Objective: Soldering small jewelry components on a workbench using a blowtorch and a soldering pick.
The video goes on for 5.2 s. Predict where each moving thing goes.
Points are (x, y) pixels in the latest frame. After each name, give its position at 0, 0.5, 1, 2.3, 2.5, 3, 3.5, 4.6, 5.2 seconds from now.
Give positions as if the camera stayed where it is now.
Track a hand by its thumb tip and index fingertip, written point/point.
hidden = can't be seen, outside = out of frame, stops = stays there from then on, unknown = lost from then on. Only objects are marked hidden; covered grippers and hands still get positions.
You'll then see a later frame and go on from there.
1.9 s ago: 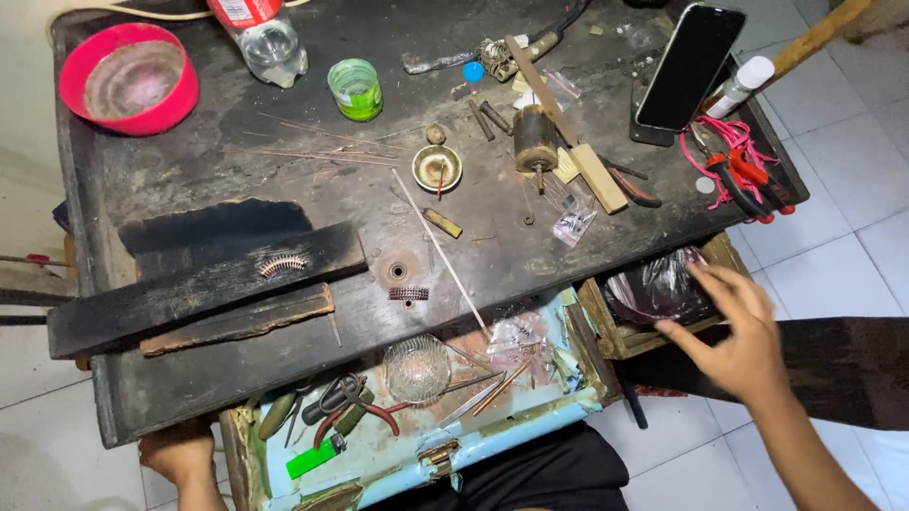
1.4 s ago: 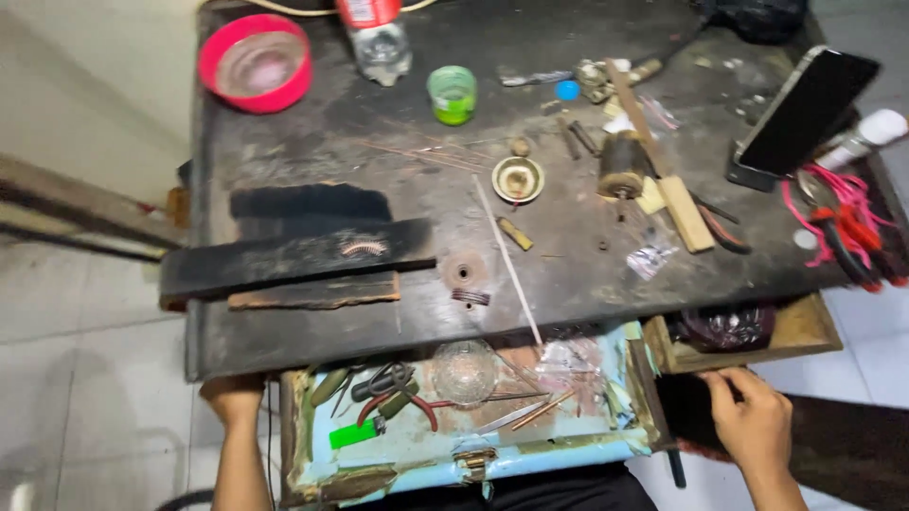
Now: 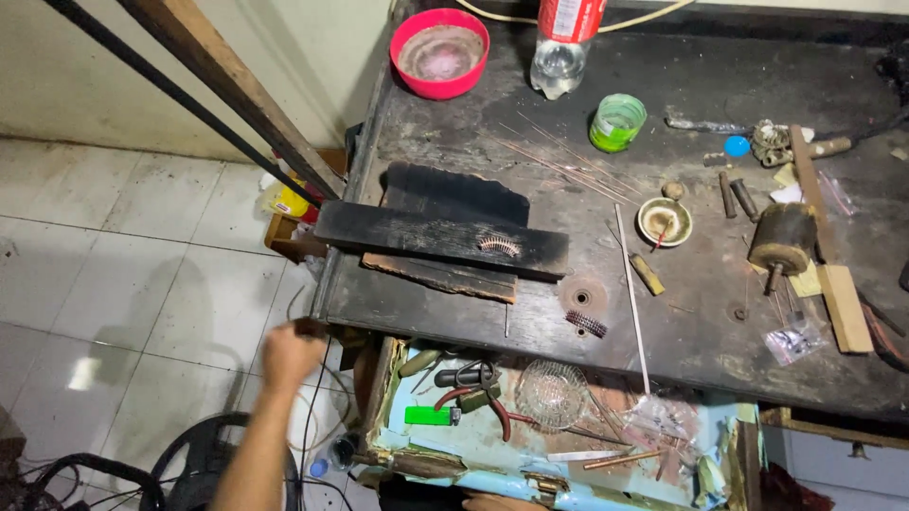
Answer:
light blue tool drawer: (554, 426) (556, 414) (553, 405) stops
black bent-neck blowtorch: hidden hidden hidden hidden (241, 235) (260, 393) (499, 355) (535, 395) (500, 383)
green lighter: (430, 416) (430, 416) (430, 416) (430, 416) (430, 416) (430, 416) (448, 366) (521, 333) (443, 389)

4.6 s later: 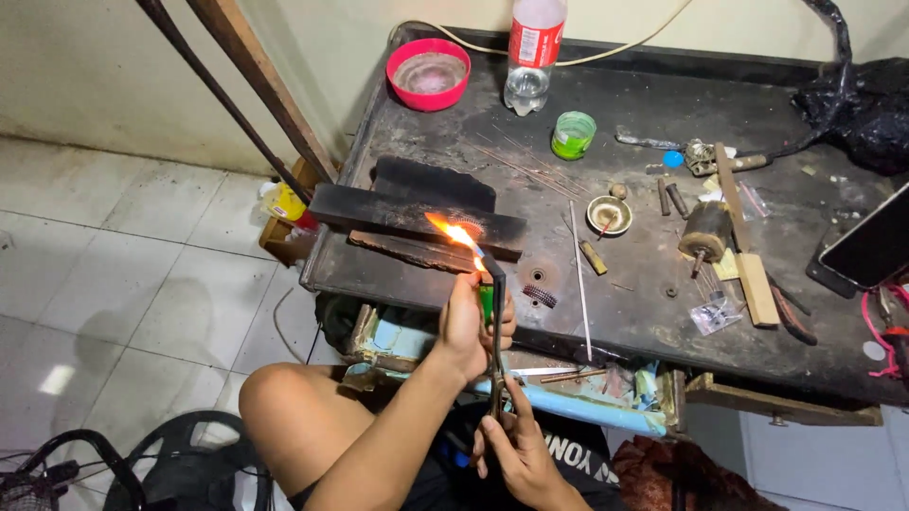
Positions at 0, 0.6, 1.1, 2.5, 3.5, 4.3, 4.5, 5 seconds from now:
black bent-neck blowtorch: (497, 355) (467, 341) (419, 332) (425, 321) (434, 319) stops
green lighter: (487, 301) (417, 354) stops
left hand: (485, 275)/(492, 305) (436, 360)/(430, 341) (419, 381)/(409, 358) (424, 375)/(424, 362) (430, 375)/(425, 363) stops
right hand: (488, 426)/(509, 372) (461, 413)/(471, 362) (497, 415)/(496, 359) (616, 342)/(622, 325) (604, 282)/(605, 281) stops

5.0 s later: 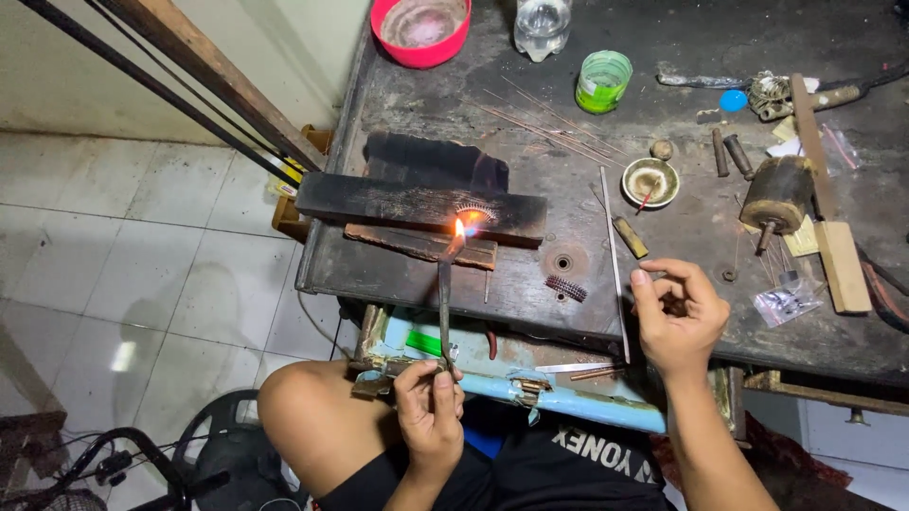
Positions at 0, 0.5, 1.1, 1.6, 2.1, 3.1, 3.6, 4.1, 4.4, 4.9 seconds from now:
black bent-neck blowtorch: (445, 319) (439, 319) (436, 321) (440, 320) (445, 321) (443, 325) (445, 327) (432, 321) stops
left hand: (443, 381)/(437, 368) (439, 381)/(432, 369) (436, 381)/(429, 369) (440, 383)/(433, 369) (442, 383)/(436, 369) (440, 388)/(430, 373) (442, 393)/(434, 378) (432, 386)/(425, 372) stops

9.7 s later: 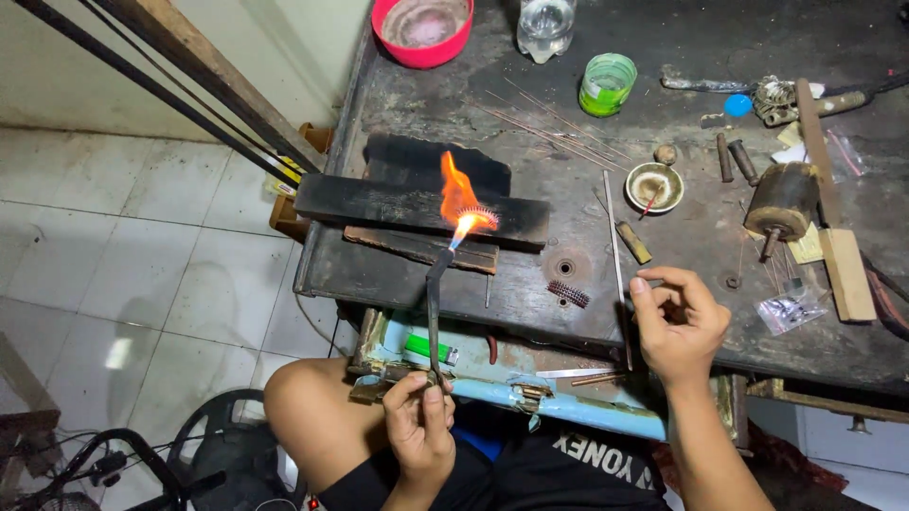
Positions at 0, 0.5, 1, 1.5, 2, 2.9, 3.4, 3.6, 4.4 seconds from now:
black bent-neck blowtorch: (433, 331) (430, 332) (343, 292) (354, 269) (458, 300) (429, 333) stops
left hand: (433, 395)/(424, 381) (431, 397)/(422, 383) (331, 335)/(330, 322) (330, 296)/(327, 285) (428, 353)/(431, 339) (432, 394)/(426, 384) stops

